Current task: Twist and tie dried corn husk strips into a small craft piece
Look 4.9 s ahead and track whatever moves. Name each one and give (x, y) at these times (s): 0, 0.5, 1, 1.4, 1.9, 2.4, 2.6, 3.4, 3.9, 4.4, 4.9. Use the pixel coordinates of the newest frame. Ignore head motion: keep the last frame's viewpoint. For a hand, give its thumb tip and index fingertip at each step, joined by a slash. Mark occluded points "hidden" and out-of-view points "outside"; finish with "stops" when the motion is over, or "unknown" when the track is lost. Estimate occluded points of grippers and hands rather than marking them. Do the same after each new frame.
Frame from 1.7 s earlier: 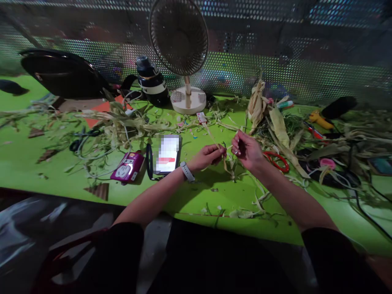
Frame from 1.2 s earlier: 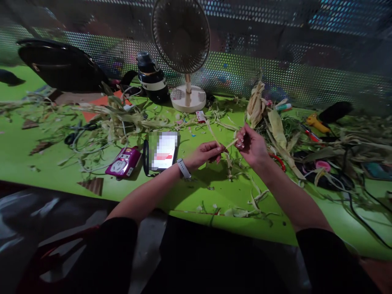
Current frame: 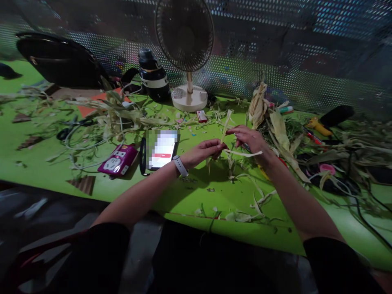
knotted corn husk craft piece: (225, 149) (228, 158) (222, 145) (228, 152) (237, 142) (227, 145) (220, 141) (217, 142) (214, 147) (219, 148) (221, 146)
left hand: (225, 147)/(226, 152) (232, 161)/(232, 165) (222, 142)/(223, 139) (232, 160)/(235, 163) (219, 150)/(227, 126) (225, 143)/(224, 141) (219, 139)/(217, 139) (215, 138)/(216, 138) (213, 136)/(212, 136) (221, 152)/(222, 143) (220, 145)/(221, 142)
right hand: (233, 133)/(227, 132) (223, 142)/(223, 146) (228, 135)/(224, 143) (233, 131)/(233, 137) (245, 126)/(239, 133) (233, 129)/(230, 137) (225, 141)/(225, 145) (224, 147)/(225, 152) (219, 158)/(218, 159) (225, 150)/(226, 151) (224, 148)/(225, 152)

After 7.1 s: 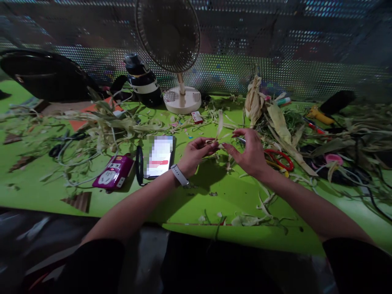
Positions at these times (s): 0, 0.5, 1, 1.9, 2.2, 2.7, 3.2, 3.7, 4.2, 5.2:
knotted corn husk craft piece: (220, 145) (218, 147) (216, 148) (222, 149) (223, 148) (221, 145) (219, 148) (222, 151) (228, 156) (228, 161)
left hand: (217, 145)/(215, 141) (217, 145)/(214, 142) (213, 139)/(209, 141) (225, 156)/(221, 157) (227, 155)/(223, 152) (220, 148)/(215, 146) (224, 151)/(218, 149) (224, 155)/(221, 155) (227, 164)/(228, 165) (233, 165)/(233, 166)
right hand: (225, 145)/(232, 134) (225, 154)/(219, 150) (223, 157)/(223, 142) (225, 148)/(225, 146) (223, 149)/(223, 148) (233, 146)/(235, 147) (221, 152)/(225, 151) (223, 149)/(231, 142) (226, 148)/(226, 149) (233, 135)/(233, 129)

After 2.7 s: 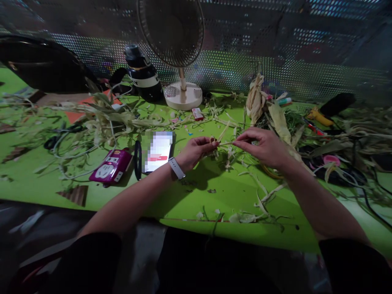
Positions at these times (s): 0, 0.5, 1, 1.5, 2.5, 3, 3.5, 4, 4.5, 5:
knotted corn husk craft piece: (222, 143) (219, 146) (222, 148) (228, 154) (228, 158) (224, 153) (216, 141) (212, 149) (210, 150) (218, 147)
left hand: (220, 146)/(216, 144) (224, 149)/(218, 147) (224, 153)/(221, 153) (227, 162)/(227, 163) (232, 162)/(233, 163) (229, 152)/(228, 155) (217, 137)/(216, 139) (218, 138)/(218, 140) (215, 135)/(216, 138) (221, 144)/(219, 146)
right hand: (234, 144)/(235, 145) (222, 149)/(225, 148) (223, 146)/(231, 139) (226, 145)/(226, 147) (234, 132)/(234, 126) (227, 137)/(228, 142) (230, 140)/(232, 150) (211, 161)/(215, 165) (213, 164)/(216, 170) (222, 150)/(224, 156)

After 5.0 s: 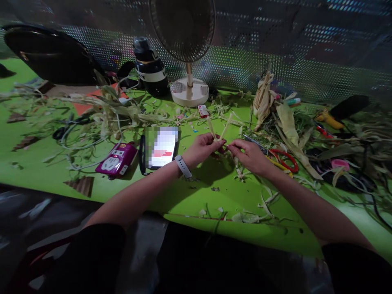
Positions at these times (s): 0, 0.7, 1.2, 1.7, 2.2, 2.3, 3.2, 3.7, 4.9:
knotted corn husk craft piece: (223, 145) (232, 154) (230, 160) (229, 157) (219, 144) (216, 144) (217, 139) (221, 146) (227, 149)
left hand: (227, 142)/(224, 144) (235, 155)/(226, 164) (237, 157)/(233, 167) (236, 155)/(232, 161) (216, 128)/(222, 129) (218, 129)/(222, 131) (209, 120)/(215, 117) (220, 132)/(219, 132) (230, 152)/(226, 157)
right hand: (227, 148)/(228, 154) (229, 144)/(230, 144) (235, 137)/(237, 144) (236, 132)/(248, 142) (231, 144)/(231, 149) (221, 154)/(220, 155) (230, 142)/(234, 138) (220, 155)/(228, 163) (228, 150)/(231, 152)

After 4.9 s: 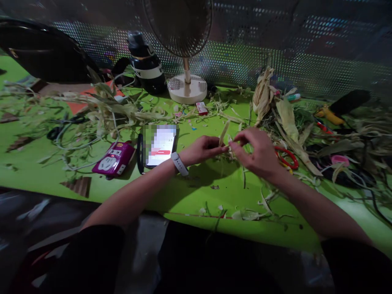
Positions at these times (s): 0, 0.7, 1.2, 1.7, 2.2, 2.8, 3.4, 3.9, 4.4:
knotted corn husk craft piece: (227, 147) (232, 153) (229, 165) (230, 140) (228, 132) (225, 137) (222, 135) (225, 139) (215, 132)
left hand: (230, 150)/(225, 155) (234, 161)/(233, 168) (237, 176)/(230, 185) (218, 131)/(218, 132) (217, 131)/(217, 128) (224, 137)/(224, 135) (221, 138)/(222, 132) (226, 139)/(225, 141) (215, 126)/(218, 128)
right hand: (227, 148)/(231, 150) (231, 141)/(229, 146) (223, 150)/(223, 155) (240, 135)/(246, 144) (240, 127)/(240, 139) (227, 140)/(231, 151) (231, 139)/(231, 144) (233, 140)/(231, 140) (229, 140)/(231, 135)

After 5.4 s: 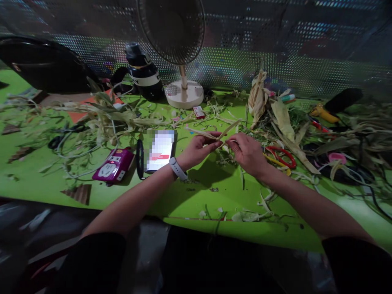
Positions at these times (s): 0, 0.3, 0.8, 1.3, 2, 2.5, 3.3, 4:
left hand: (222, 144)/(224, 139) (221, 145)/(226, 139) (223, 146)/(225, 138) (226, 148)/(226, 138) (225, 148)/(225, 140) (220, 141)/(223, 139) (225, 149)/(225, 145) (228, 150)/(226, 144)

